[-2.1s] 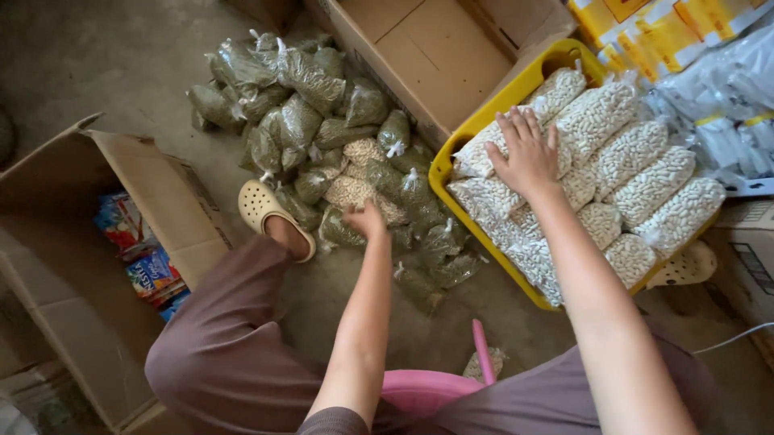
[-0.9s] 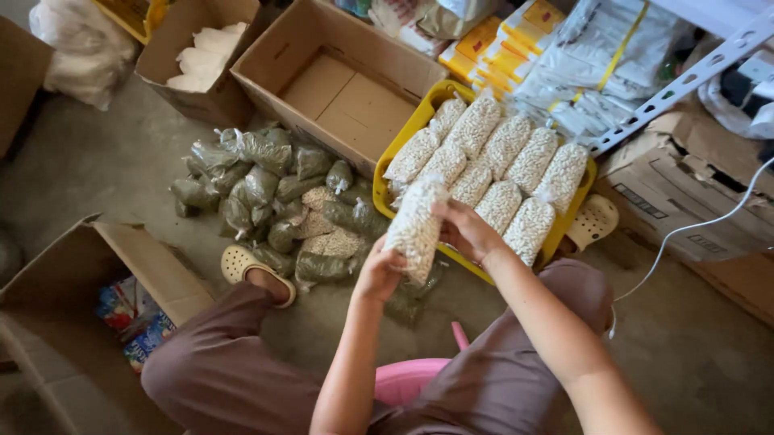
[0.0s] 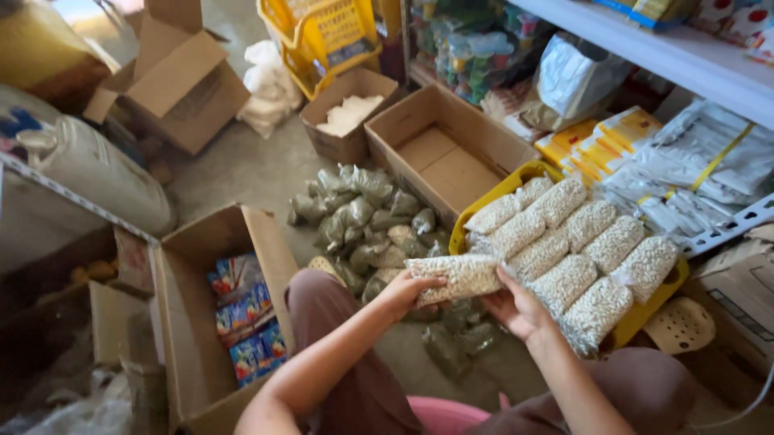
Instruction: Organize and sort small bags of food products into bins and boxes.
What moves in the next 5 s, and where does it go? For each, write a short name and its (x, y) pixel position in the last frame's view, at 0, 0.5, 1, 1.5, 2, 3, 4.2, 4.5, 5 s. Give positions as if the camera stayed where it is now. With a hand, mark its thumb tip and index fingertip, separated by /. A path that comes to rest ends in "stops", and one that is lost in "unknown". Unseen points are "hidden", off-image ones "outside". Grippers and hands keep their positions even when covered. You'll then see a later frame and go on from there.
clear bag of white beans: (453, 278) (469, 299) (483, 281) (460, 294) (464, 294) (460, 296) (476, 302) (478, 289) (477, 300)
left hand: (444, 282)/(450, 277) (448, 312)/(472, 302) (449, 298)/(467, 273) (453, 292)/(460, 287) (456, 297)/(455, 285) (453, 295)/(455, 286) (457, 332)/(487, 318) (456, 308)/(454, 269) (459, 307)/(462, 292)
right hand: (501, 269)/(489, 266) (489, 278)/(469, 282) (507, 273)/(497, 262) (491, 284)/(487, 277) (498, 275)/(485, 274) (489, 284)/(483, 285) (488, 285)/(475, 285) (506, 277)/(495, 269) (511, 281)/(508, 277)

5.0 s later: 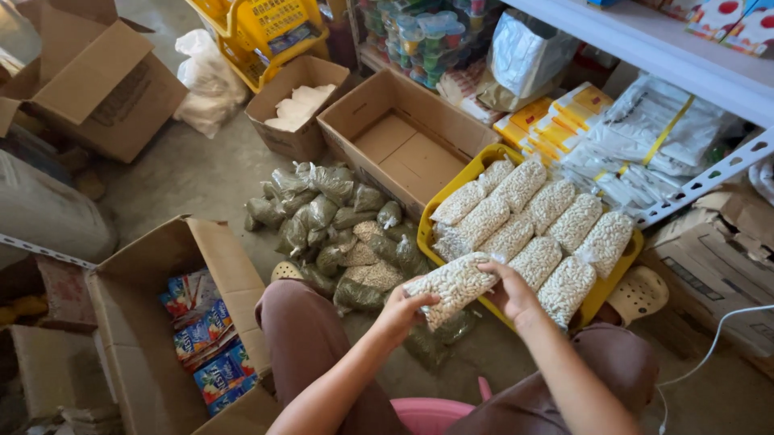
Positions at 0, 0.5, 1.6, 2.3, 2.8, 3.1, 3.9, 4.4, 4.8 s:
clear bag of white beans: (453, 288) (465, 274) (516, 167) (487, 171) stops
clear bag of white beans: (373, 277) (373, 277) (373, 277) (373, 277) (373, 277) (379, 276) (425, 276) (445, 276) (436, 262)
left hand: (435, 297)/(437, 280) (445, 288)/(444, 281) (514, 209)/(513, 196) (433, 258)/(427, 237) (381, 297)/(377, 284) (394, 296)/(383, 275) (421, 277)/(426, 273) (431, 271)/(432, 266) (418, 268)/(422, 258)
right hand: (485, 263)/(481, 259) (498, 272)/(483, 256) (530, 178)/(536, 166) (509, 217)/(510, 200) (511, 237)/(521, 217) (439, 283)/(443, 266) (443, 299)/(446, 267) (450, 306)/(453, 277) (478, 270)/(467, 261)

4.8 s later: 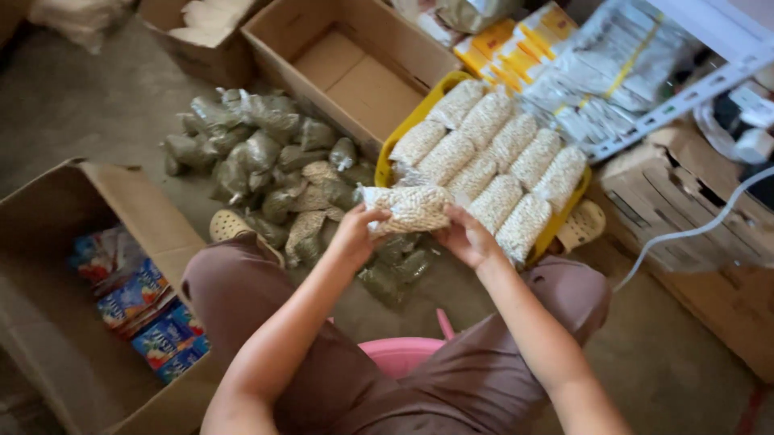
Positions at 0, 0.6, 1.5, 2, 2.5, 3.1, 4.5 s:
clear bag of white beans: (408, 209) (413, 219) (420, 220) (436, 219) (431, 233) (424, 237) (536, 212)
left hand: (384, 212)/(387, 201) (409, 216)/(415, 208) (410, 240)/(423, 222) (421, 262)/(434, 215) (433, 246)/(432, 233) (429, 254)/(426, 220) (515, 225)/(502, 213)
right hand: (447, 210)/(434, 201) (437, 203)/(431, 192) (440, 197)/(416, 204) (463, 189)/(447, 186) (447, 201)/(427, 193) (440, 206)/(426, 206) (559, 198)/(562, 187)

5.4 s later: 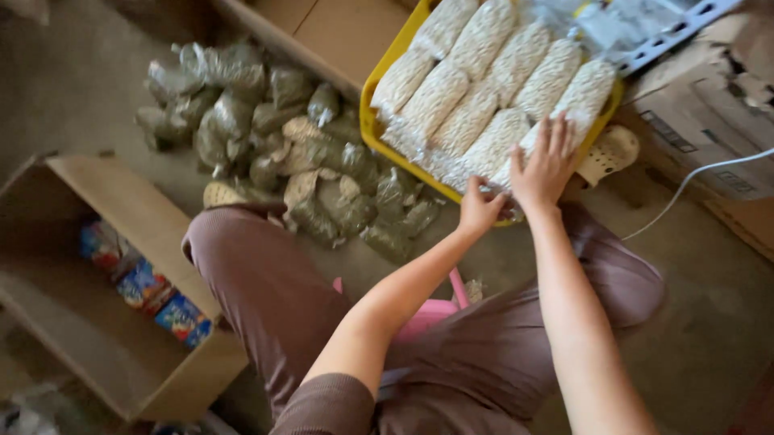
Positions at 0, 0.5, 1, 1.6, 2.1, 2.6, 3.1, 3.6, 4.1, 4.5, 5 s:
clear bag of white beans: (532, 155) (537, 163) (529, 192) stops
clear bag of white beans: (350, 187) (350, 187) (344, 213) (358, 214) (388, 197) (407, 193) (401, 203) (393, 202) (389, 202) (395, 198) (432, 189)
left hand: (506, 193)/(488, 184) (392, 203)/(389, 200) (340, 220)/(325, 216) (356, 208)/(346, 218) (360, 188)/(372, 212) (392, 238)/(388, 206) (396, 237)/(387, 204) (378, 211)/(388, 199) (371, 203)/(386, 196) (381, 210)/(391, 199) (413, 212)/(417, 199)
right hand: (513, 147)/(547, 115) (464, 157)/(485, 123) (381, 226)/(382, 191) (377, 245)/(368, 212) (367, 222)/(371, 191) (410, 203)/(410, 181) (428, 179)/(412, 179) (436, 177)/(423, 172) (432, 174)/(420, 177) (430, 180)/(426, 181) (469, 173)/(467, 167)

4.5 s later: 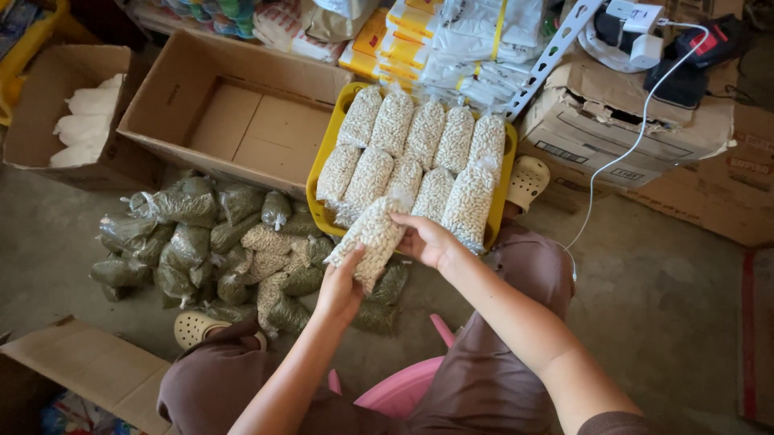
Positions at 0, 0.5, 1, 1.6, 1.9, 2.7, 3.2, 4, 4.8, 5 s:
clear bag of white beans: (369, 242) (398, 227) (427, 217) (433, 207) (434, 208) (428, 211) stops
clear bag of white beans: (299, 253) (299, 253) (299, 253) (299, 253) (299, 253) (299, 253) (299, 253) (299, 253) (310, 265) (308, 262)
left hand: (359, 247)/(365, 238) (387, 245)/(387, 236) (409, 241)/(409, 240) (420, 239)/(418, 236) (424, 240)/(423, 238) (425, 267)/(434, 229) (426, 274)/(443, 241) (357, 273)/(353, 255) (324, 263)/(317, 274) (315, 262)/(318, 268)
right hand: (393, 215)/(390, 218) (422, 203)/(419, 199) (444, 194)/(448, 179) (449, 197)/(452, 174) (448, 195)/(449, 172) (438, 209)/(440, 178) (438, 200)/(434, 176) (377, 259)/(366, 229) (364, 292)/(345, 263) (365, 290)/(347, 261)

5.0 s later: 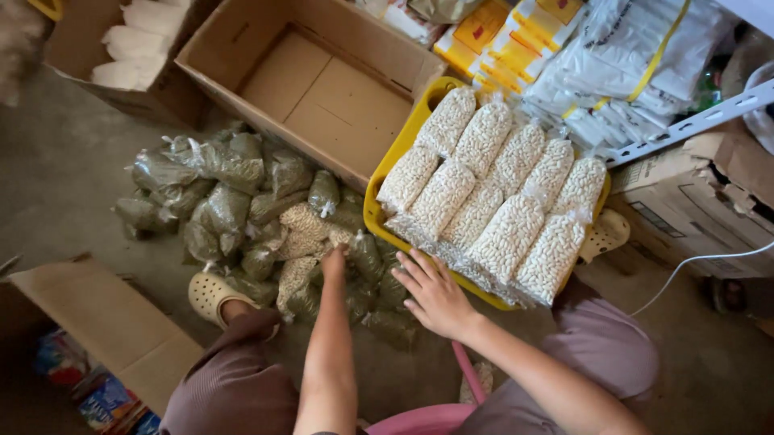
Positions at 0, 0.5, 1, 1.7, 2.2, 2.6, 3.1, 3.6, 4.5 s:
clear bag of white beans: (337, 242) (350, 239) (397, 302) (416, 320) (422, 325) (419, 318) (462, 285) (592, 196) (593, 186)
left hand: (344, 243)/(344, 248) (335, 231)/(343, 232) (375, 313)/(391, 294) (420, 338)/(417, 303) (428, 340)/(428, 306) (426, 328)/(426, 304) (455, 301)/(455, 286) (580, 210)/(551, 204) (559, 218)/(576, 204)
right hand: (407, 305)/(396, 269) (397, 281)/(393, 265) (422, 266)/(404, 260) (437, 287)/(426, 267) (436, 276)/(429, 264) (430, 279)/(417, 266) (472, 242)/(460, 237) (605, 165)/(607, 157) (583, 181)/(605, 170)

